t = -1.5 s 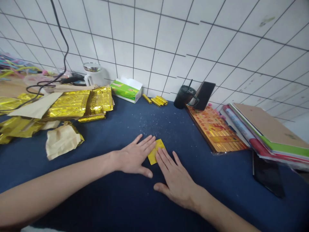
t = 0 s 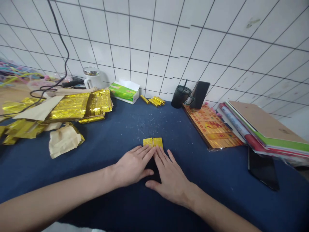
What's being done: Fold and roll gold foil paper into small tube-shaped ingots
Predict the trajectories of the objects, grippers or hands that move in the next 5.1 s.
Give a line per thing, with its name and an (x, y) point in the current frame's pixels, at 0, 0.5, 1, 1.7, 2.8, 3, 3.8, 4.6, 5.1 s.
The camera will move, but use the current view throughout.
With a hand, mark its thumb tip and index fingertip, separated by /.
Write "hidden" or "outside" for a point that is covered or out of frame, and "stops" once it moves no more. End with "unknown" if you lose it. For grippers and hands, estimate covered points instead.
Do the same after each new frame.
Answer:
small folded gold foil paper: (153, 146) (151, 147) (150, 146) (149, 148) (149, 152) (149, 148) (152, 144) (149, 148) (151, 149)
left hand: (152, 172)/(155, 151) (151, 176)/(155, 155) (152, 181)/(156, 153) (150, 203)/(154, 159) (151, 196)/(150, 159) (149, 202)/(155, 158) (155, 203)/(160, 159) (154, 206)/(158, 160) (154, 204)/(157, 160)
right hand: (147, 183)/(152, 151) (159, 164)/(155, 148) (153, 161)/(148, 146) (146, 163)/(142, 142) (145, 165)/(143, 141) (146, 163)/(145, 138) (145, 175)/(138, 144) (146, 141)/(143, 129) (147, 135)/(147, 125)

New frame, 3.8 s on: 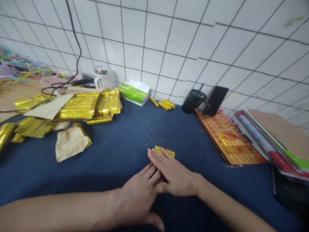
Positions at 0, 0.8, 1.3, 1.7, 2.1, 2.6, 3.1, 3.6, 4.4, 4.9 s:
left hand: outside/(173, 175) outside/(170, 175) outside/(169, 175) outside/(172, 177) outside/(169, 174) (164, 208)/(169, 176) (161, 180)/(170, 169) (160, 187)/(169, 171) (163, 197)/(167, 168) (164, 200)/(168, 171)
right hand: (157, 195)/(149, 154) (157, 151)/(154, 136) (158, 144)/(158, 132) (161, 200)/(151, 163) (157, 165)/(153, 146) (171, 173)/(167, 171) (172, 174)/(165, 175) (175, 176)/(167, 178) (165, 166)/(163, 144) (172, 167)/(164, 157)

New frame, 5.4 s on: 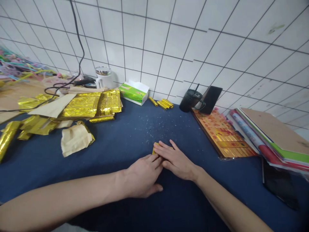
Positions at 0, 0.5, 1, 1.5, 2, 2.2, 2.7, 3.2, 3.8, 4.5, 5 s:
left hand: (162, 190)/(165, 165) (158, 172)/(164, 165) (157, 164)/(158, 164) (157, 159)/(159, 163) (154, 155)/(156, 158) (154, 155)/(155, 156) (154, 155)/(156, 155) (154, 168)/(155, 166) (154, 173)/(155, 168) (156, 163)/(158, 162) (153, 158)/(157, 160)
right hand: (161, 163)/(153, 148) (168, 168)/(165, 166) (169, 165)/(167, 168) (171, 162)/(164, 163) (171, 160)/(168, 163) (171, 160)/(168, 163) (171, 159)/(171, 162) (172, 159)/(169, 161) (158, 192)/(158, 164) (173, 173)/(164, 164) (172, 165)/(166, 164)

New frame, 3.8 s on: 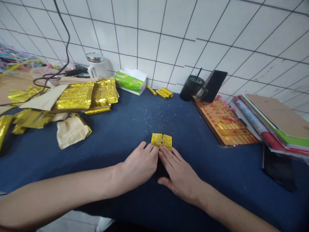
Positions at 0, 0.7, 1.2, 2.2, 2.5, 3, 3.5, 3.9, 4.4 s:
left hand: (153, 162)/(154, 157) (155, 153)/(157, 152) (152, 148)/(156, 149) (154, 143)/(158, 146) (154, 139)/(158, 142) (154, 138)/(157, 139) (155, 135)/(157, 137) (155, 136)/(156, 135) (155, 138)/(156, 140)
right hand: (157, 180)/(157, 153) (172, 162)/(163, 153) (172, 154)/(165, 153) (172, 145)/(166, 145) (171, 142)/(166, 141) (170, 139)/(163, 142) (169, 138)/(164, 138) (169, 138)/(165, 140) (170, 137)/(166, 137)

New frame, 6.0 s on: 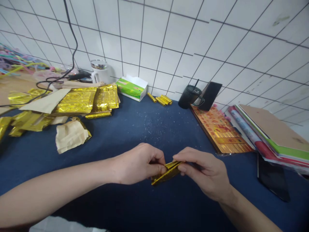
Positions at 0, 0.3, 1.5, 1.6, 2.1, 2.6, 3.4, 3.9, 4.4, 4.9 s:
small folded gold foil paper: (166, 173) (167, 177) (165, 177) (166, 176) (170, 160) (172, 169) (171, 169) (168, 164) (161, 172) (161, 182)
left hand: (163, 170)/(161, 176) (161, 174)/(160, 181) (163, 169)/(161, 181) (167, 170)/(160, 183) (164, 158)/(164, 162) (165, 168)/(166, 168) (165, 164)/(167, 168) (163, 159)/(163, 165) (168, 166)/(163, 175) (161, 177)/(161, 183)
right hand: (181, 168)/(174, 162) (181, 167)/(173, 164) (174, 162)/(172, 168) (175, 161)/(172, 167) (181, 160)/(177, 162) (176, 165)/(169, 173) (173, 164)/(174, 172) (170, 167)/(166, 168) (173, 170)/(168, 175) (173, 176)/(167, 181)

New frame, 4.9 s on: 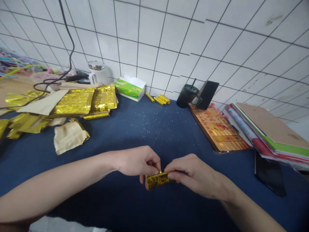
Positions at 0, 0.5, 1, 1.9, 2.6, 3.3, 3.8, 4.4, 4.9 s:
small folded gold foil paper: (159, 180) (158, 179) (162, 167) (157, 149) (156, 150) (157, 150) (158, 147) (161, 147) (161, 147)
left hand: (159, 175)/(159, 181) (152, 174)/(158, 182) (155, 166)/(160, 170) (149, 153)/(151, 154) (150, 171)/(153, 152) (151, 160)/(159, 141) (160, 177)/(169, 150) (155, 163)/(161, 141) (153, 188)/(158, 154)
right hand: (170, 174)/(165, 179) (170, 174)/(166, 180) (169, 165)/(166, 170) (164, 153)/(160, 153) (161, 183)/(160, 153) (144, 214)/(149, 166) (140, 214)/(144, 161) (159, 177)/(158, 158) (165, 166)/(162, 149)

